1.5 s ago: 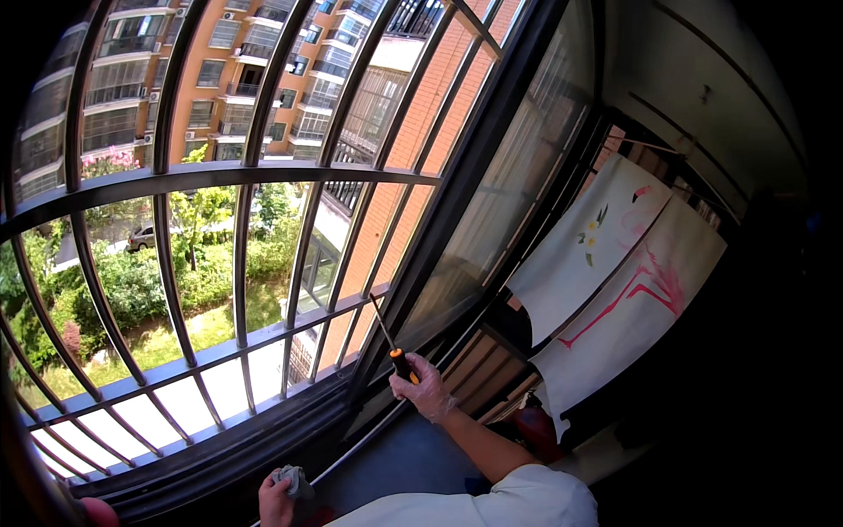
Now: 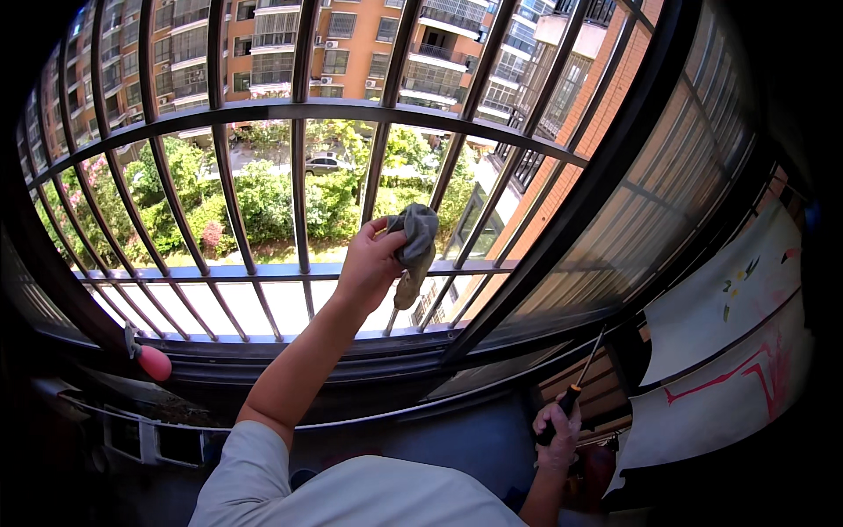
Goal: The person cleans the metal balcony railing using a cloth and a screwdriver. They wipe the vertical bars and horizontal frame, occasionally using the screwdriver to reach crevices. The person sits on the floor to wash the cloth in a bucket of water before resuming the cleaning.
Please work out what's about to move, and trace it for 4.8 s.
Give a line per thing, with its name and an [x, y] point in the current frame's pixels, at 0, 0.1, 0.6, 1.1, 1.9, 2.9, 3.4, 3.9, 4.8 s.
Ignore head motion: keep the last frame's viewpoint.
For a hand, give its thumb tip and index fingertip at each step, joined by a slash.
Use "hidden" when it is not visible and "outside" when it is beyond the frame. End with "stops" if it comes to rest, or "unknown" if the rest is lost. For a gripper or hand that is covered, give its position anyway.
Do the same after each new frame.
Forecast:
black and yellow screwdriver: [576, 386] [561, 380] [411, 385] [303, 360] [316, 334] [306, 320] hidden hidden [449, 496]
grey cleaning cloth: [414, 245] [367, 213] [259, 406] outside [322, 500] outside [335, 525] [308, 483] [308, 483]
left hand: [400, 229]/[405, 217] [349, 208]/[353, 196] [226, 409]/[223, 397] outside [298, 510]/[293, 512] outside outside outside outside
right hand: [558, 407]/[565, 398] [544, 400]/[550, 391] [409, 412]/[415, 406] [314, 371]/[308, 357] [319, 348]/[322, 333] [313, 336]/[317, 320] unknown

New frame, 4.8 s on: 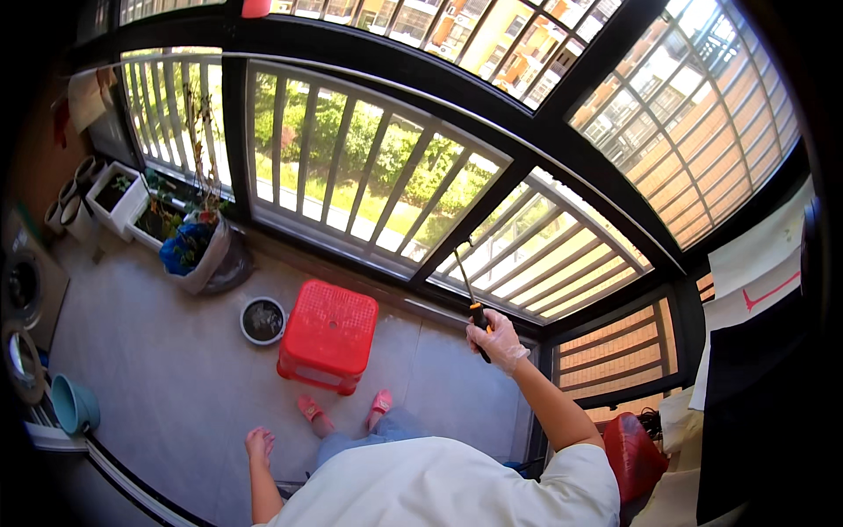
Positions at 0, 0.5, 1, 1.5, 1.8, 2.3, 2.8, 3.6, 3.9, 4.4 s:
black and yellow screwdriver: [476, 306] [439, 305] [400, 333] [344, 331] [341, 341] [338, 337] [341, 335] [350, 351] [340, 341] [340, 341]
red plastic stool: [328, 335] [328, 335] [328, 335] [328, 335] [328, 334] [332, 345] [333, 350] [338, 362] stops
left hand: [261, 431]/[261, 429] [292, 481]/[294, 482] [252, 461]/[252, 459] [195, 442]/[196, 440] [193, 435]/[194, 434] [167, 332]/[171, 333] [167, 349]/[170, 351] [184, 298]/[185, 300] [237, 310]/[240, 312] [261, 327]/[264, 323]
right hand: [466, 327]/[469, 324] [439, 329]/[442, 326] [396, 352]/[397, 349] [339, 344]/[343, 343] [334, 356]/[337, 356] [329, 340]/[331, 343] [328, 336]/[328, 342] [341, 354]/[357, 357] [275, 320]/[276, 312] [270, 320]/[272, 318]

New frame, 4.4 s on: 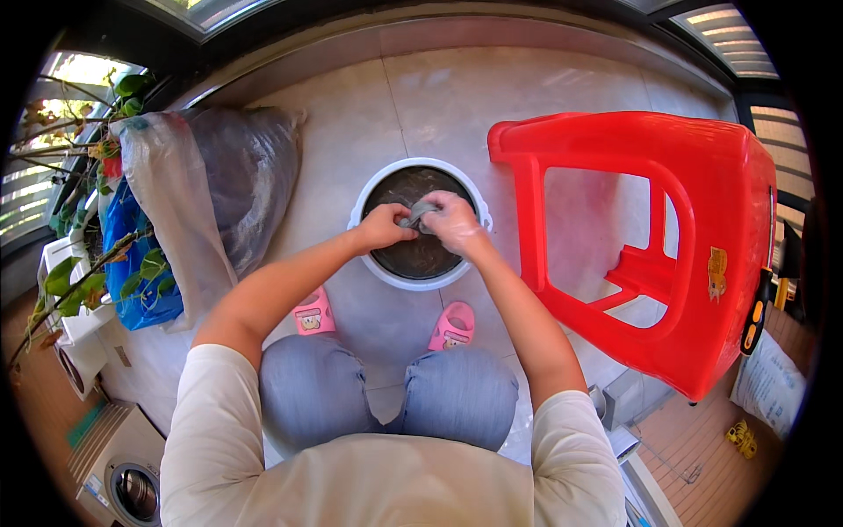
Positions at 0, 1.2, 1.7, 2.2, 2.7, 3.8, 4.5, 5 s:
grey cleaning cloth: [418, 216] [418, 218] [429, 237] [404, 225] hidden [401, 222] [425, 217] [445, 254]
left hand: [413, 236]/[406, 219] [410, 228]/[407, 222] [427, 223]/[430, 226] [395, 217]/[396, 204] [415, 201]/[416, 211] [400, 208]/[408, 208] [418, 222]/[417, 208] [439, 248]/[427, 235]
right hand: [430, 213]/[426, 202] [422, 226]/[423, 220] [429, 248]/[423, 208] [426, 224]/[423, 214] [387, 231]/[396, 225] [412, 216]/[417, 211] [436, 217]/[425, 208] [421, 277]/[426, 273]

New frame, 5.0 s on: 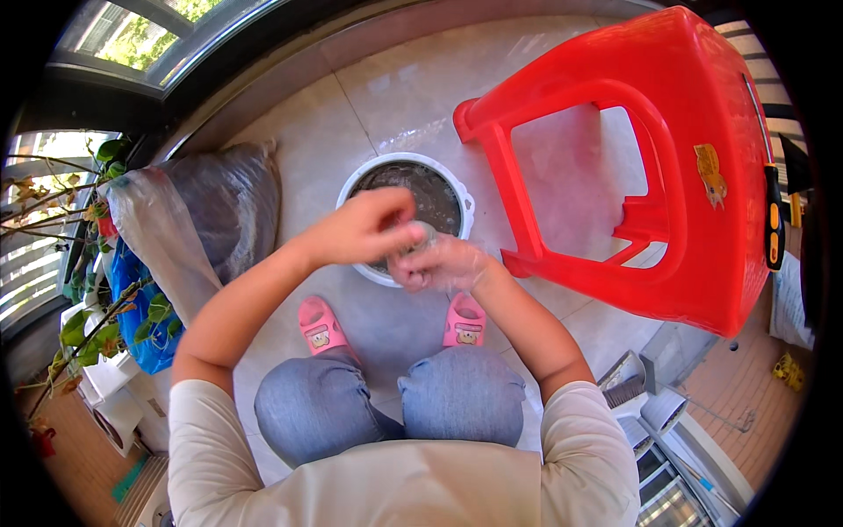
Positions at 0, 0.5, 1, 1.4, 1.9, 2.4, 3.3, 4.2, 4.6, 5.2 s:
grey cleaning cloth: [419, 238] [403, 231] [395, 220] [365, 227] [339, 233] [338, 232] outside hidden hidden hidden
red plastic stool: [630, 174] [630, 174] [630, 174] [630, 174] [630, 174] [630, 174] [630, 174] [630, 174] [630, 174] [617, 152]
left hand: [411, 234]/[399, 224] [412, 228]/[393, 235] [403, 216]/[394, 215] [395, 208]/[384, 222] [328, 211]/[327, 231] [325, 211]/[331, 229] outside/[140, 465] unknown
right hand: [402, 267]/[406, 263] [386, 249]/[389, 241] [388, 269]/[401, 258] [373, 237]/[380, 237] [441, 207]/[440, 196] [450, 211]/[454, 188] [705, 347]/[699, 336] unknown

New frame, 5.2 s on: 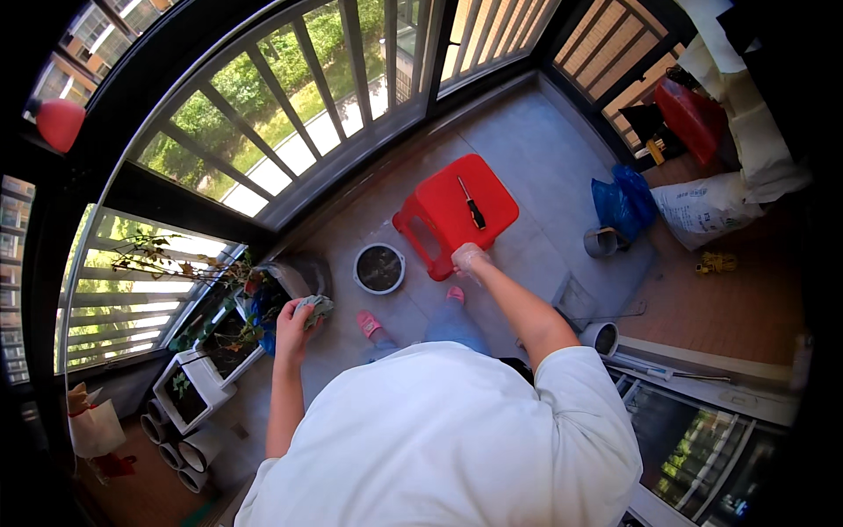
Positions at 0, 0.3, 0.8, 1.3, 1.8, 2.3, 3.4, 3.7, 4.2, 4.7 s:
black and yellow screwdriver: [470, 203] [470, 203] [468, 203] [486, 195] [536, 105] outside outside outside hidden hidden
grey cleaning cloth: [315, 310] [362, 305] [375, 304] [342, 300] [290, 37] outside outside outside hidden hidden
red plastic stool: [457, 213] [457, 217] [443, 203] stops
left hand: [310, 305]/[310, 301] [350, 305]/[349, 303] [365, 309]/[361, 310] [326, 302]/[321, 302] [263, 13]/[266, 2] outside outside outside unknown
right hand: [454, 259]/[454, 262] [489, 234]/[490, 233] [470, 222]/[478, 222] [495, 206]/[493, 212] [527, 121]/[525, 116] outside outside outside unknown

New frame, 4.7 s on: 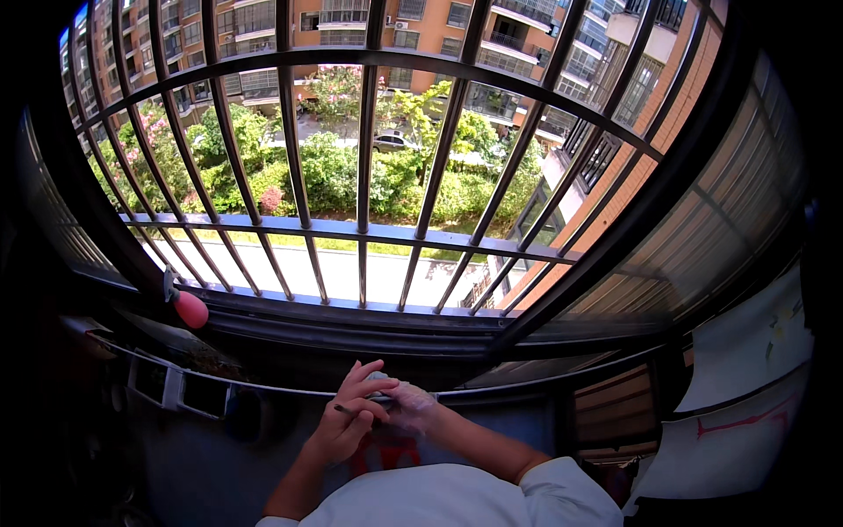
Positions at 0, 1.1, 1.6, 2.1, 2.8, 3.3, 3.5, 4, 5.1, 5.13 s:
black and yellow screwdriver: [358, 412] [367, 363] [336, 421] [376, 406] [330, 427] [306, 448] [311, 441] [298, 454] stops
grey cleaning cloth: [379, 387] [399, 372] [387, 371] [387, 416] [529, 203] [566, 83] [585, 95] [533, 79] [482, 85] [496, 86]
left hand: [370, 412]/[383, 415] [395, 374]/[401, 356] [344, 393]/[355, 401] [380, 384]/[388, 375] [340, 411]/[346, 403] [308, 429]/[310, 424] [309, 425]/[312, 420] [296, 436]/[297, 431] stops
right hand: [380, 380]/[368, 378] [408, 386]/[392, 352] [376, 344]/[370, 344] [405, 433]/[388, 430] [540, 206]/[541, 199] [537, 94]/[535, 84] [558, 104]/[557, 90] [515, 76]/[507, 55] [485, 80]/[477, 67] [496, 82]/[487, 68]

